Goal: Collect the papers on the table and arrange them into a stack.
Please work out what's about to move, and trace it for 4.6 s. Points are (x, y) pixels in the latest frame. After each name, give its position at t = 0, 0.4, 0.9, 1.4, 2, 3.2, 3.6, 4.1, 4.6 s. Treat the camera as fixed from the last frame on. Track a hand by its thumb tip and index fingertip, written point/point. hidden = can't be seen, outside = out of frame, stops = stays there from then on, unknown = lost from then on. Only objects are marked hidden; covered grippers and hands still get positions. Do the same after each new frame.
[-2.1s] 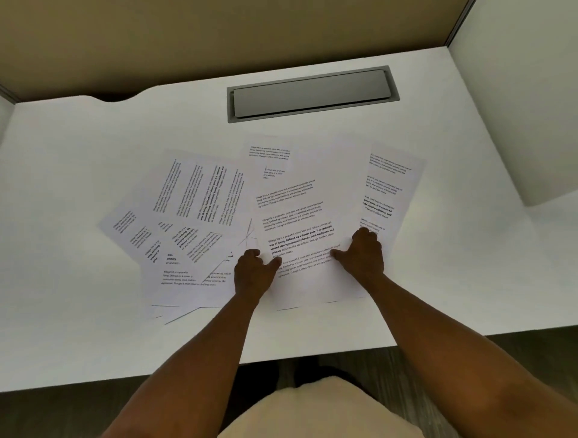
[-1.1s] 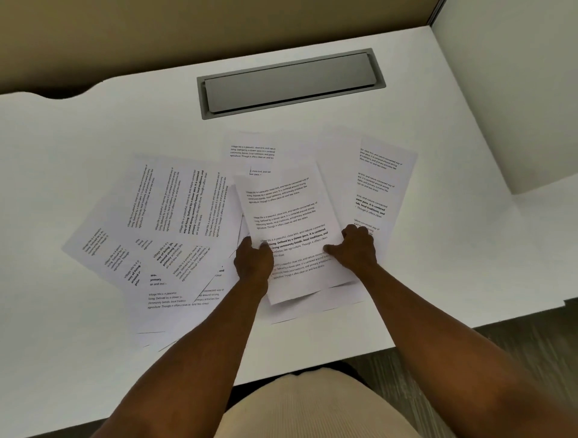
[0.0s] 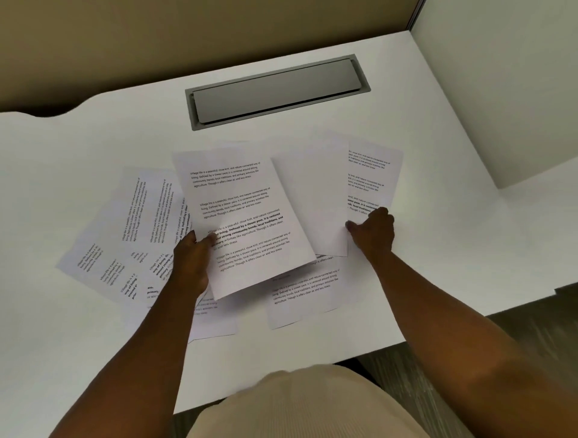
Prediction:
printed paper sheet (base of stack): (242, 219) (245, 222) (241, 225) (239, 247) (224, 247) (252, 229) stops
printed paper sheet: (312, 194) (316, 185) (316, 174) (235, 196) (184, 237) (219, 207) stops
left hand: (218, 237)/(214, 225) (221, 242)/(215, 229) (218, 248)/(211, 232) (218, 229)/(217, 215) (185, 245)/(186, 228) (151, 220)/(95, 225) (153, 211)/(118, 231) (148, 230)/(96, 230) (145, 220)/(121, 222)
right hand: (347, 224)/(374, 217) (318, 228)/(362, 208) (328, 197)/(334, 198) (247, 250)/(244, 230) (245, 213)/(270, 210) (277, 208)/(290, 205) (279, 209)/(286, 209) stops

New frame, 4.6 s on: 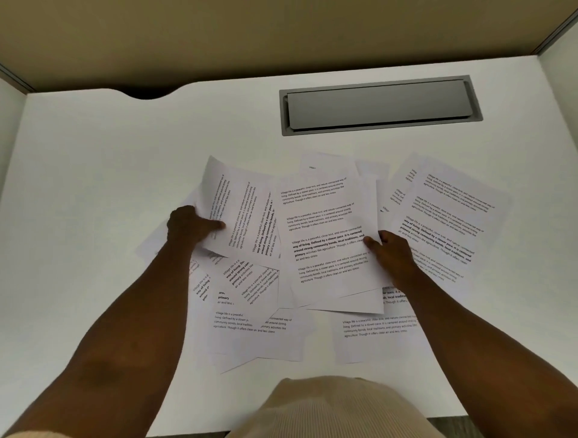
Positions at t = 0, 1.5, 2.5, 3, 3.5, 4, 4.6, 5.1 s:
printed paper sheet (base of stack): (330, 248) (324, 269) (322, 258) (328, 260) (330, 266) (300, 261) (312, 256) (329, 193)
printed paper sheet: (244, 215) (322, 273) (322, 261) (331, 266) (327, 295) hidden hidden hidden
printed paper sheet: (441, 224) (441, 224) (430, 228) (448, 202) (370, 178) (293, 241) (302, 237) (317, 185)
left hand: (226, 224)/(200, 219) (281, 244)/(256, 218) (279, 240)/(273, 219) (281, 233)/(243, 192) (289, 218)/(296, 206) (291, 221)/(295, 209) (279, 217)/(282, 203) (287, 203)/(272, 177)
right hand: (365, 236)/(369, 236) (375, 254)/(364, 251) (475, 279)/(479, 283) (522, 238)/(516, 241) (452, 229)/(447, 224) (374, 254)/(363, 244) (351, 235)/(341, 225) (377, 205)/(381, 178)

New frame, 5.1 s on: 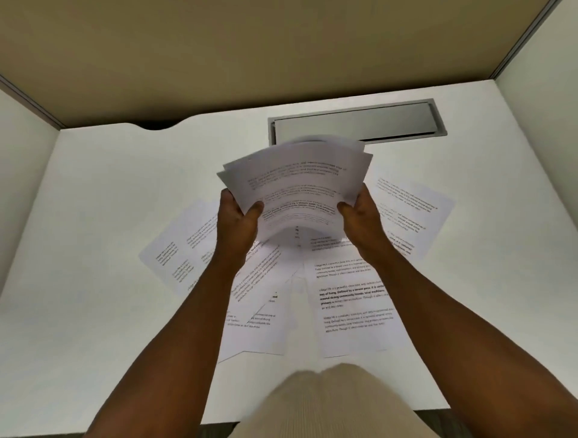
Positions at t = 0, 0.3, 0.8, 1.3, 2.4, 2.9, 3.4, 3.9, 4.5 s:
printed paper sheet (base of stack): (296, 192) (292, 191) (264, 215) (265, 228) (275, 260) (310, 267) (324, 244) (322, 247) (324, 238)
printed paper sheet: (296, 192) (292, 191) (266, 214) (267, 228) (262, 261) hidden hidden hidden hidden
printed paper sheet: (350, 284) (350, 284) (350, 284) (360, 287) (332, 248) (310, 263) (315, 241) (310, 244) (317, 237)
printed paper sheet: (179, 264) (179, 264) (179, 264) (179, 264) (179, 264) (179, 264) (179, 264) (172, 257) (160, 193)
left hand: (261, 201)/(247, 180) (252, 188)/(250, 177) (231, 226)/(231, 221) (230, 235)/(228, 228) (254, 241)/(255, 229) (254, 236)/(266, 236) (199, 263)/(158, 289) (194, 269)/(187, 273) (126, 184)/(128, 182)
right hand: (339, 202)/(340, 179) (354, 207)/(355, 189) (372, 276)/(411, 264) (372, 276)/(401, 271) (360, 232)/(359, 230) (334, 249)/(332, 237) (349, 237)/(351, 227) (348, 240)/(351, 230) (349, 232)/(352, 223)

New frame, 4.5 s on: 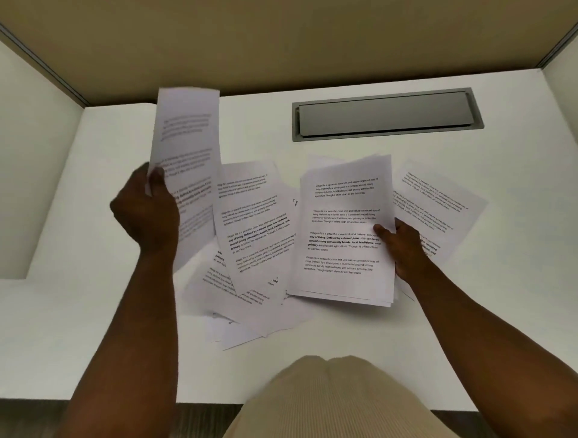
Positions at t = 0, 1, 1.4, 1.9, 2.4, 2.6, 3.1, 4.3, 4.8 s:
printed paper sheet (base of stack): (346, 230) (333, 232) (324, 238) (315, 224) (307, 223) (307, 224) (301, 214) (340, 214) (350, 212)
printed paper sheet: (188, 176) (311, 218) (326, 233) (317, 218) (309, 213) (309, 214) (303, 205) hidden hidden
printed paper sheet: (429, 221) (429, 221) (429, 221) (429, 221) (426, 224) (428, 220) (439, 172) (347, 207) (353, 205)
left hand: (154, 165)/(155, 164) (267, 200)/(263, 188) (282, 227)/(284, 206) (277, 220)/(276, 200) (272, 219)/(269, 199) (272, 221)/(269, 200) (265, 209)/(260, 190) (274, 211)/(275, 214) (254, 243)/(214, 253)
right hand: (374, 226)/(376, 217) (371, 216)/(363, 206) (384, 208)/(371, 207) (424, 254)/(460, 265) (424, 256)/(459, 261) (430, 251)/(466, 254) (466, 186)/(462, 185) (374, 223)/(374, 211) (386, 225)/(386, 214)

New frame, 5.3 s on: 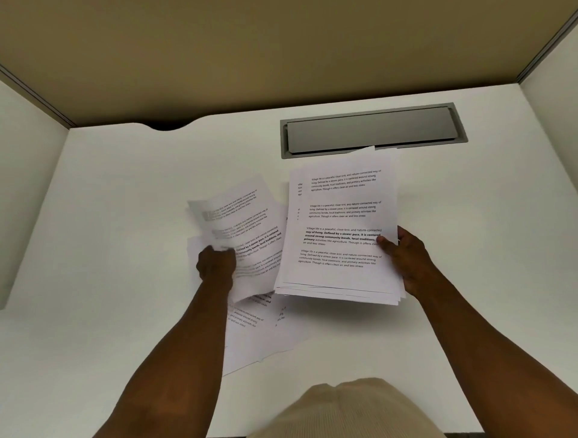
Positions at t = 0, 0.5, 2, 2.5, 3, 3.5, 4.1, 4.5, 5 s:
printed paper sheet (base of stack): (341, 228) (353, 232) (345, 247) (344, 247) (348, 244) (330, 239) (288, 265) (245, 248) (249, 246)
printed paper sheet: (242, 237) (301, 187) (344, 251) (341, 251) (348, 250) hidden hidden hidden hidden
printed paper sheet: (255, 312) (255, 312) (255, 312) (226, 308) (221, 235) (325, 254) (315, 300) (259, 269) (240, 264)
printed paper sheet: (384, 217) (384, 217) (384, 217) (384, 217) (384, 217) (384, 217) (384, 217) (384, 217) (340, 220)
left hand: (233, 250)/(219, 252) (253, 194)/(253, 182) (229, 303)/(183, 298) (228, 301)/(196, 300) (210, 223)/(204, 212) (274, 259)/(266, 255) (247, 262)/(245, 243) (211, 259)/(212, 239) (213, 256)/(208, 236)
right hand: (377, 237)/(377, 226) (377, 231)/(377, 220) (385, 259)/(385, 245) (382, 258)/(382, 244) (385, 255)/(386, 242) (364, 246)/(364, 234) (354, 244)/(344, 253) (348, 258)/(385, 247) (370, 229)/(373, 230)

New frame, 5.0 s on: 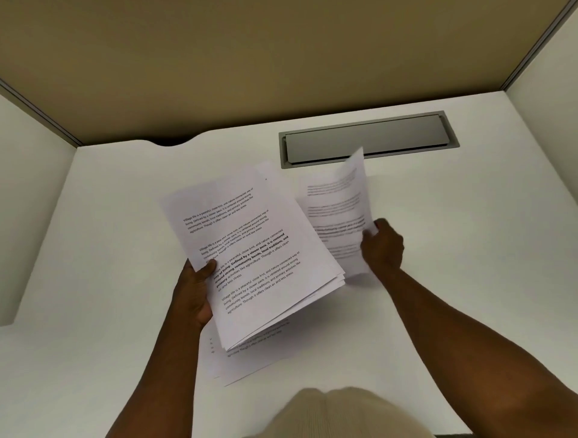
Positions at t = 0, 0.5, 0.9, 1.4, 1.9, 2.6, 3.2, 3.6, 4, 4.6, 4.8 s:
printed paper sheet (base of stack): (253, 253) (277, 265) (283, 257) (317, 227) (336, 233) (342, 229) (356, 230) (350, 214) (325, 222) (305, 223) (305, 213)
printed paper sheet: (251, 251) (278, 270) hidden hidden hidden hidden hidden hidden hidden hidden hidden
printed paper sheet: (339, 217) (324, 161) (287, 262) (315, 233) (330, 237) (337, 235) (355, 236) (350, 221) (345, 219) hidden hidden
pair of printed paper sheets: (248, 348) (248, 348) (248, 348) (248, 348) (248, 348) (200, 283) (93, 301) hidden (279, 250) (299, 229) (298, 218)
printed paper sheet: (242, 228) (242, 228) (242, 228) (242, 228) (242, 228) (256, 220) (214, 217) stops
left hand: (218, 263)/(212, 244) (241, 261)/(236, 242) (240, 257)/(241, 240) (242, 258)/(239, 258) (235, 308)/(192, 318) (182, 261)/(178, 256) (103, 225)/(97, 216) (147, 210)/(151, 203) (236, 239)/(234, 222) (263, 242)/(260, 221) (267, 240)/(261, 217)
right hand: (370, 233)/(372, 233) (374, 189)/(373, 182) (338, 255)/(338, 243) (359, 252)/(356, 238) (372, 255)/(369, 241) (380, 252)/(378, 240) (393, 256)/(392, 243) (381, 246)/(380, 233) (361, 248)/(353, 235) (352, 240)/(347, 221) (351, 231)/(350, 215)

